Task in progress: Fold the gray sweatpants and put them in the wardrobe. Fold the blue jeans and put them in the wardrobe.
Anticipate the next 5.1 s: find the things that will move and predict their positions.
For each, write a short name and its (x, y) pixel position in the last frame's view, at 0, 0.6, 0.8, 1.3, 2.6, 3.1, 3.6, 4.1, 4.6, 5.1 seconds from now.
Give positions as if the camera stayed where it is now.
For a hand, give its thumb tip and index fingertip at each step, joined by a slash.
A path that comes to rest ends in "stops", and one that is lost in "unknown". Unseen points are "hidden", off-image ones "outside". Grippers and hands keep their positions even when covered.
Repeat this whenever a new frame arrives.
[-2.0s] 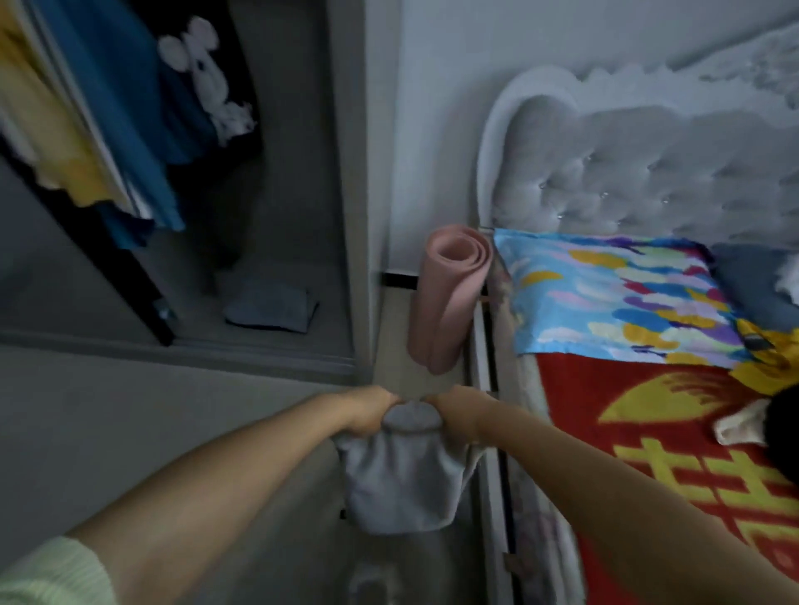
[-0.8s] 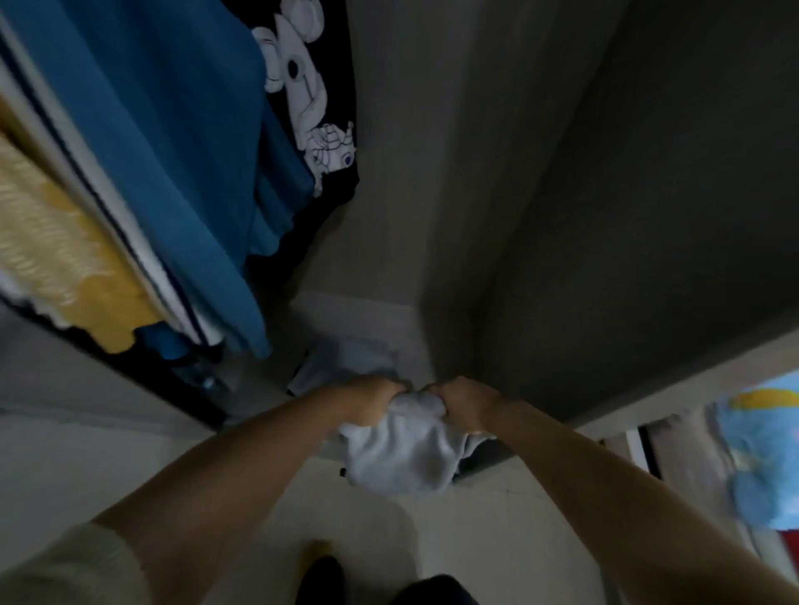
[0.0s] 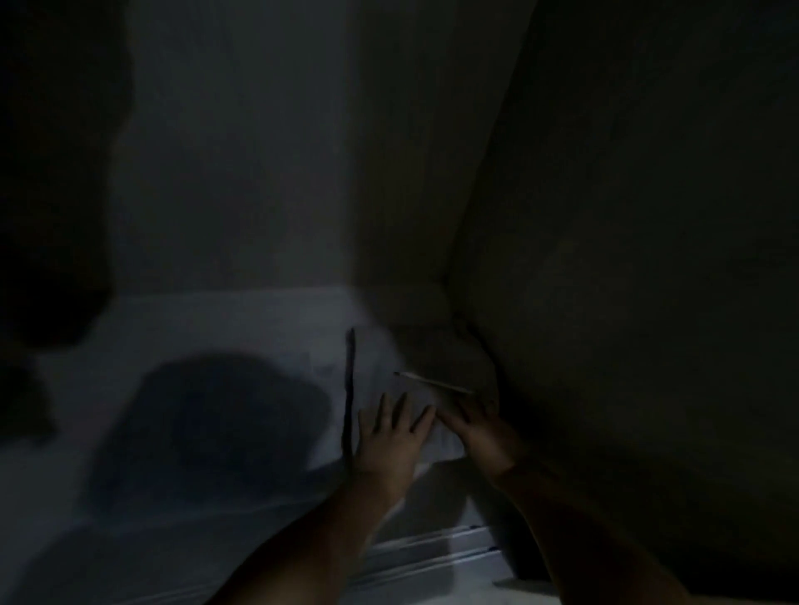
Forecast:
gray sweatpants: (418, 387) (539, 328) (539, 328) (539, 328) hidden hidden hidden hidden hidden hidden
left hand: (414, 444)/(431, 412) (439, 441)/(439, 403) (506, 344)/(495, 344) unknown
right hand: (472, 442)/(461, 439) (500, 454)/(494, 442) (621, 404)/(600, 397) unknown

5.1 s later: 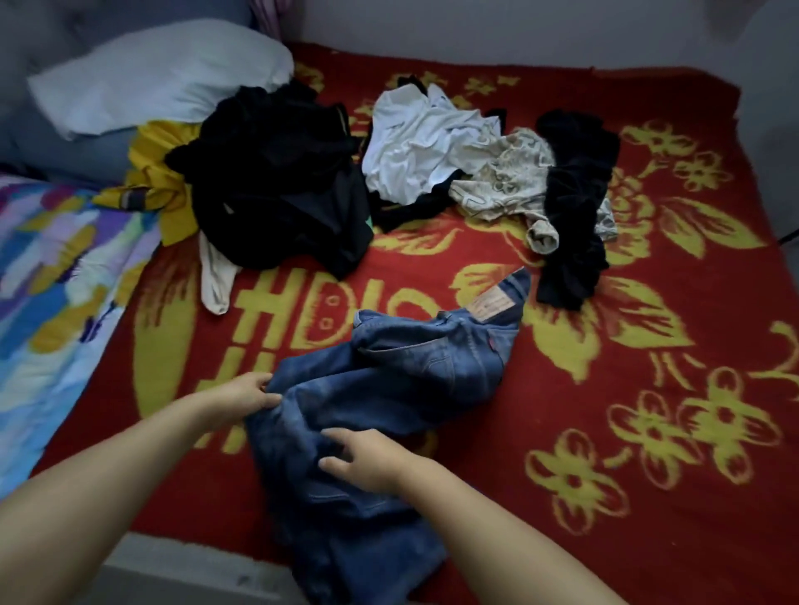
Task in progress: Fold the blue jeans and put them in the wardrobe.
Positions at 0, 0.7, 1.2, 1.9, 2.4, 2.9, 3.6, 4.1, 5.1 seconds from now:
blue jeans: (362, 418) (351, 392) (332, 402) outside (286, 332) (382, 424) (396, 435) (476, 473) (407, 444)
left hand: (278, 402)/(284, 394) (363, 331)/(372, 308) (355, 353)/(347, 343) unknown
right hand: (323, 459)/(325, 431) (461, 318)/(446, 288) (471, 341)/(474, 338) outside (506, 202)/(463, 190) (583, 394)/(575, 388) (555, 374)/(566, 371) (721, 417)/(741, 404) (409, 358)/(414, 368)

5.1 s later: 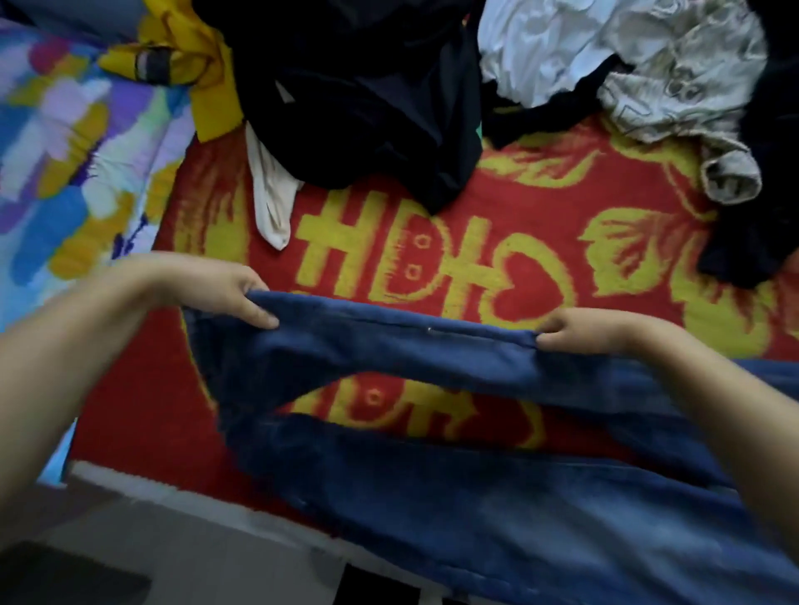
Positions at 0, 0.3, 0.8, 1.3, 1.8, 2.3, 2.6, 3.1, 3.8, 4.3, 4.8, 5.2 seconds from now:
blue jeans: (549, 468) (550, 415) (569, 444) (547, 434) (519, 417) (553, 479) (533, 467) (534, 461) (584, 510) (631, 526) (690, 545) (625, 533)
left hand: (274, 330)/(262, 338) (274, 268)/(266, 259) (305, 452)/(299, 419) (272, 385)/(257, 364) (325, 272)/(336, 258) (262, 323)/(295, 311) (238, 446)/(272, 414) (658, 491)/(639, 439) outside/(671, 574) (750, 551)/(735, 490) outside/(762, 509) (682, 528)/(679, 510)
right hand: (538, 340)/(544, 355) (521, 292)/(516, 281) (509, 465)/(506, 446) (518, 420)/(521, 412) (566, 315)/(564, 301) (588, 435)/(552, 414) (517, 522)/(485, 499) outside outside outside outside outside/(681, 571)

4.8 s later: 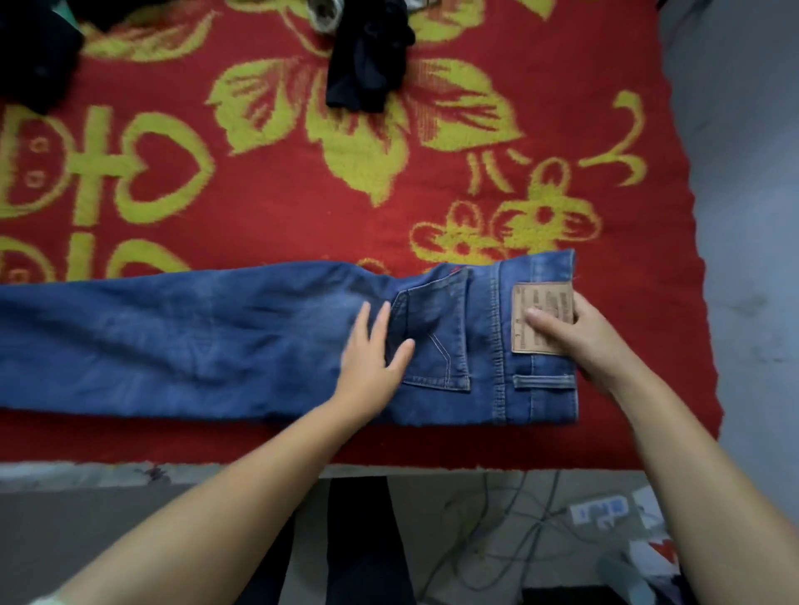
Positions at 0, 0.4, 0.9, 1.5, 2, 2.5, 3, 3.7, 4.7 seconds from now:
blue jeans: (275, 343) (176, 343) (169, 346) (139, 346) outside outside (9, 341) (34, 341) outside
left hand: (406, 338)/(383, 301) (266, 330)/(268, 316) (196, 315)/(157, 288) (242, 332)/(222, 296) outside outside outside (59, 352)/outside outside
right hand: (521, 315)/(527, 297) (251, 413)/(251, 365) (281, 323)/(286, 280) (310, 328)/(319, 313) outside outside outside (62, 266)/(18, 242) outside

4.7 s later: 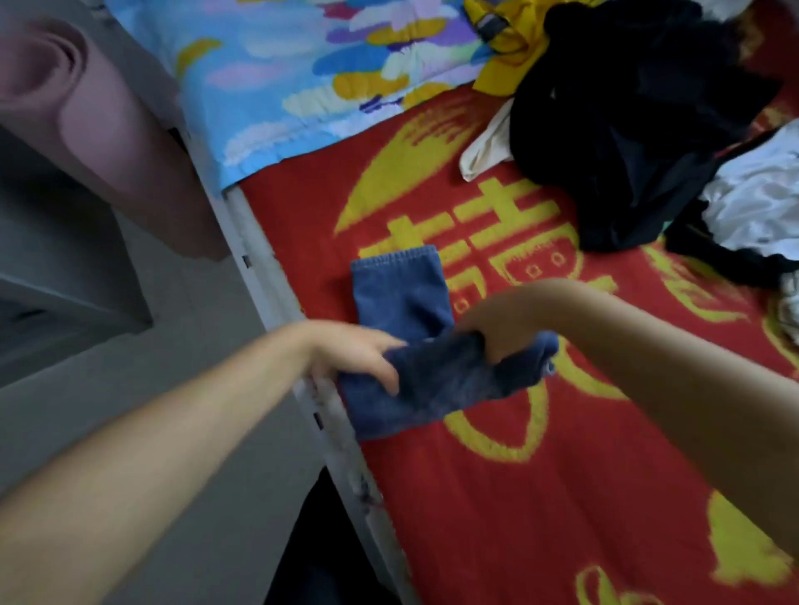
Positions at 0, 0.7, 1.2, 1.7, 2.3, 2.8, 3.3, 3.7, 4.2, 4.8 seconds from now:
blue jeans: (431, 355) (401, 280) (399, 271) (363, 272) outside outside outside outside (23, 254) outside
left hand: (392, 392)/(421, 380) (393, 269)/(384, 245) (394, 344)/(393, 288) (329, 295)/(326, 254) outside outside outside outside (51, 304)/(36, 269) outside
right hand: (480, 358)/(461, 353) (407, 257)/(408, 232) (435, 337)/(406, 293) (389, 277)/(349, 232) outside outside outside outside (60, 301)/(39, 267) outside

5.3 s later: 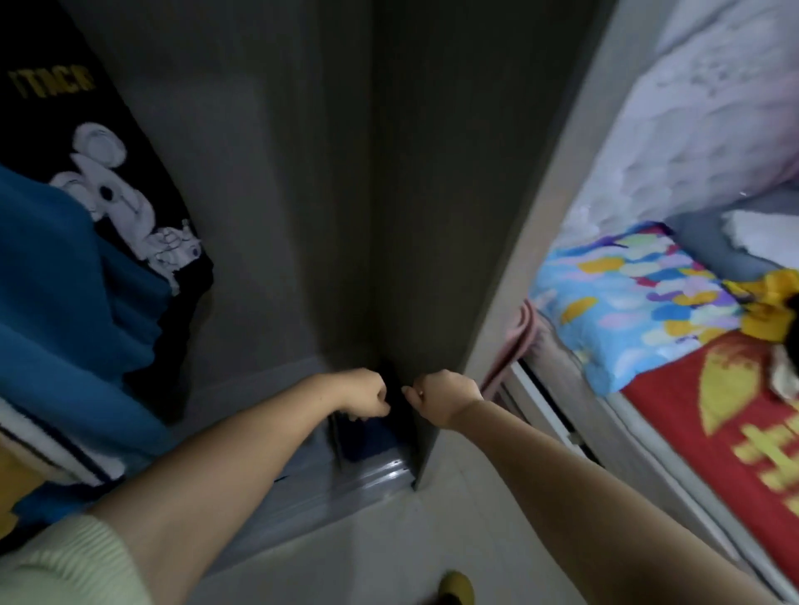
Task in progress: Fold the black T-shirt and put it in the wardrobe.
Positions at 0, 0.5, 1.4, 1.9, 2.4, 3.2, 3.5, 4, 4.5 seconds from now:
left hand: (387, 408)/(372, 417) (640, 497)/(615, 498) outside outside outside outside outside outside outside
right hand: (403, 384)/(420, 397) (691, 499)/(699, 526) outside outside outside outside outside unknown

